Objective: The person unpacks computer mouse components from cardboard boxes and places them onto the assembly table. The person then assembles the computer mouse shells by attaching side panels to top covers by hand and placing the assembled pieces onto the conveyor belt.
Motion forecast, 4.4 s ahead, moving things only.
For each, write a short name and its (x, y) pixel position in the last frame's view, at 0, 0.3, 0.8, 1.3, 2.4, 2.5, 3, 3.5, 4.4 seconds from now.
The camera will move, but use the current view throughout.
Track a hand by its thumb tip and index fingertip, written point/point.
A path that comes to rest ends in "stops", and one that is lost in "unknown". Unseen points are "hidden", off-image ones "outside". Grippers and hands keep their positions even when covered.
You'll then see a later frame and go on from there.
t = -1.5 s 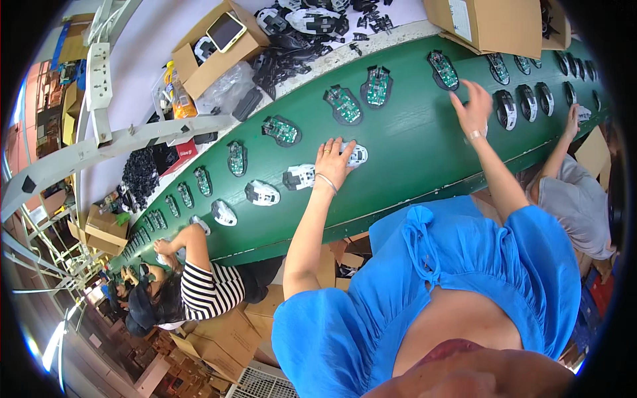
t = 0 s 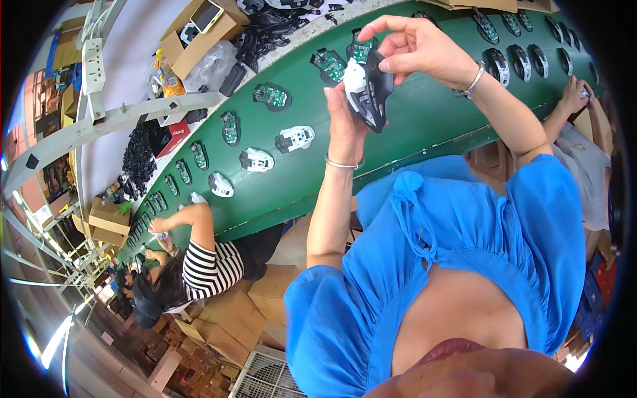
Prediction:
white and black mouse shell: (360, 92) (365, 101) (359, 94) (356, 94) (387, 125) (388, 117) (384, 116) (409, 85) hidden
black mouse side panel: (379, 82) (374, 104) (365, 96) (365, 98) (393, 145) (393, 132) (386, 128) (407, 92) hidden
left hand: (319, 89)/(362, 81) (364, 99)/(360, 83) (316, 95)/(352, 76) (334, 97)/(345, 77) (397, 158)/(370, 112) (394, 151)/(368, 108) (387, 149)/(374, 116) (386, 138)/(363, 105) (324, 141)/(294, 143)
right hand: (384, 62)/(363, 37) (369, 86)/(346, 56) (373, 94)/(388, 91) (371, 99)/(391, 94) (395, 139)/(372, 110) (394, 126)/(376, 102) (399, 133)/(380, 115) (416, 95)/(416, 80) (277, 39)/(273, 29)

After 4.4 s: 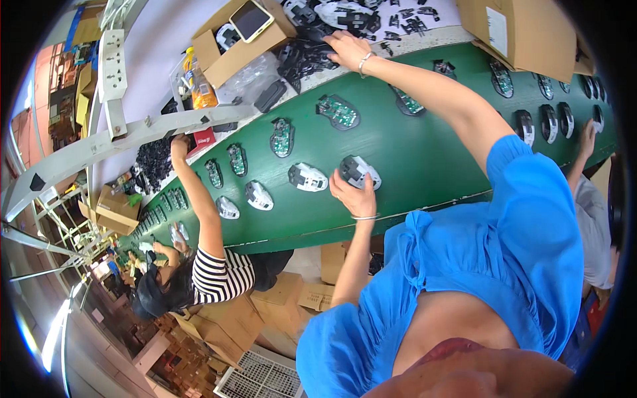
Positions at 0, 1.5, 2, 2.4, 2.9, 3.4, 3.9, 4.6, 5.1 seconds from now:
white and black mouse shell: (359, 173) (381, 193) (398, 187) (399, 215) (370, 195) (386, 214) (387, 218) (401, 207) (399, 185)
black mouse side panel: hidden (408, 196) (407, 231) (402, 211) (396, 190) (392, 198) (400, 208) (404, 213) (402, 189)
left hand: (367, 173)/(337, 171) (386, 197)/(380, 160) (379, 160)/(384, 136) (363, 174)/(401, 149) (378, 184)/(355, 143) (360, 222)/(372, 150) (398, 216)/(350, 172) (401, 217)/(389, 176) (394, 213)/(391, 177)
right hand: (333, 53)/(330, 41) (408, 185)/(399, 182) (416, 220)/(406, 217) (404, 198)/(391, 191) (406, 203)/(419, 196) (404, 197)/(418, 196) (408, 226)/(393, 168) (408, 204)/(392, 179) (409, 196)/(392, 162)

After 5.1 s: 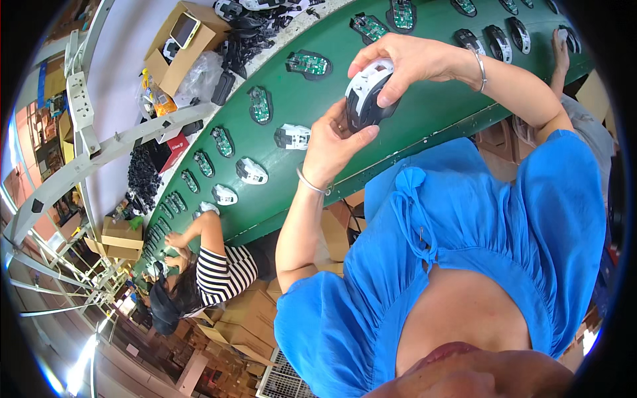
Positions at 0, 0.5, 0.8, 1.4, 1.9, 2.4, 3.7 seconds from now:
white and black mouse shell: (369, 95) (366, 101) (410, 65) hidden hidden (426, 65) (426, 65)
white and black mouse shell: (293, 137) (293, 137) (293, 137) (298, 135) (258, 131) (276, 121) (305, 140)
black mouse side panel: (377, 104) (373, 109) (411, 71) hidden hidden hidden hidden
black mouse side panel: hidden hidden hidden hidden hidden (301, 113) (335, 143)
left hand: (377, 131)/(365, 100) (371, 132)/(362, 109) (358, 129)/(346, 113) (307, 144)/(308, 125) (269, 128)/(268, 122) (309, 118)/(291, 91) (337, 157)/(288, 114)
right hand: (384, 103)/(358, 80) (381, 114)/(363, 100) (412, 77)/(420, 60) (279, 37)/(276, 31) (249, 19)/(251, 19) (299, 106)/(276, 97) (340, 146)/(310, 105)

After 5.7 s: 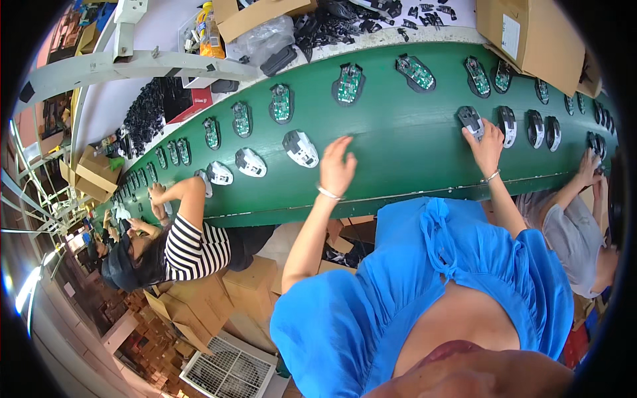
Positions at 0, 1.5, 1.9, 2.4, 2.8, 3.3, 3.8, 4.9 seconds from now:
white and black mouse shell: (301, 148) (367, 113) (374, 116) (381, 123) (383, 142) (401, 151) (405, 149) (382, 146)
black mouse side panel: hidden (390, 114) (403, 103) (388, 118) (389, 146) (405, 168) (402, 167) (381, 157)
left hand: (350, 157)/(350, 138) (366, 117)/(365, 95) (357, 107)/(364, 88) (390, 129)/(365, 88) (398, 150)/(367, 106) (404, 174)/(381, 121) (394, 177)/(380, 129) (371, 176)/(373, 149)
right hand: (469, 128)/(485, 116) (391, 115)/(387, 104) (408, 117)/(420, 123) (402, 128)/(425, 127) (398, 166)/(408, 161) (411, 168)/(385, 122) (414, 171)/(390, 135) (390, 153)/(377, 140)

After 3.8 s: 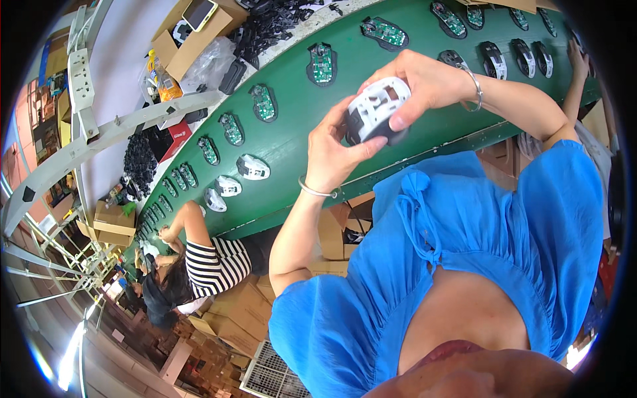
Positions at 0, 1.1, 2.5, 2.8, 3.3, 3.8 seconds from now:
white and black mouse shell: (377, 110) (361, 115) (418, 77) (423, 82) stops
white and black mouse shell: (253, 167) (253, 167) (253, 167) (253, 167) (251, 164) (244, 157)
black mouse side panel: (388, 130) (368, 126) (419, 80) hidden hidden hidden
left hand: (383, 143)/(356, 99) (363, 148)/(360, 121) (314, 134)/(292, 122) (251, 182)/(238, 163) (265, 175)/(248, 159) (256, 158)/(259, 142)
right hand: (399, 131)/(366, 102) (373, 119)/(359, 111) (423, 90)/(433, 66) (391, 60)/(390, 39) (259, 12)/(256, 10) outside

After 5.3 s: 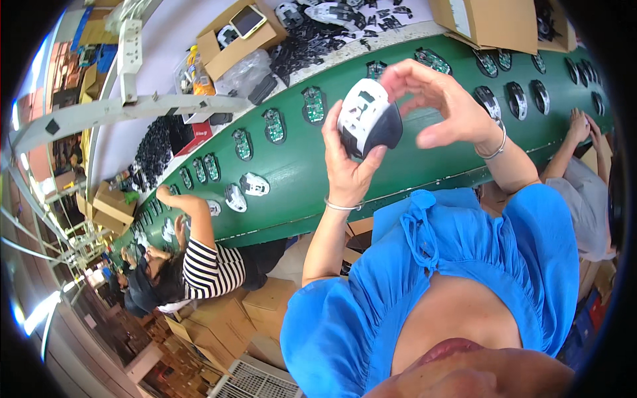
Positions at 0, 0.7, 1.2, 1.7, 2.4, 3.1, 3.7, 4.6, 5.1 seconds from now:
white and black mouse shell: (366, 117) (389, 124) (389, 125) (386, 122) hidden hidden (444, 121) (444, 121) hidden
white and black mouse shell: (255, 184) (255, 184) (255, 184) (255, 184) (261, 180) (282, 178) (308, 159) (327, 118) (340, 118)
black mouse side panel: (385, 129) (398, 140) (399, 144) (388, 129) hidden hidden hidden hidden hidden
black mouse side panel: hidden hidden hidden hidden hidden hidden (308, 13) (342, 107) (354, 116)
left hand: (389, 149)/(340, 100) (395, 146)/(369, 105) (383, 161)/(361, 123) (384, 149)/(372, 131) (266, 195)/(263, 170) (294, 185)/(271, 170) (316, 162)/(303, 149) (350, 120)/(325, 95) (305, 116)/(336, 89)
right hand: (419, 140)/(383, 90) (404, 145)/(383, 103) (417, 149)/(383, 99) (398, 145)/(385, 120) (409, 96)/(412, 77) (295, 55)/(278, 51) (322, 12)/(318, 10) (353, 97)/(364, 96) (363, 118)/(385, 115)

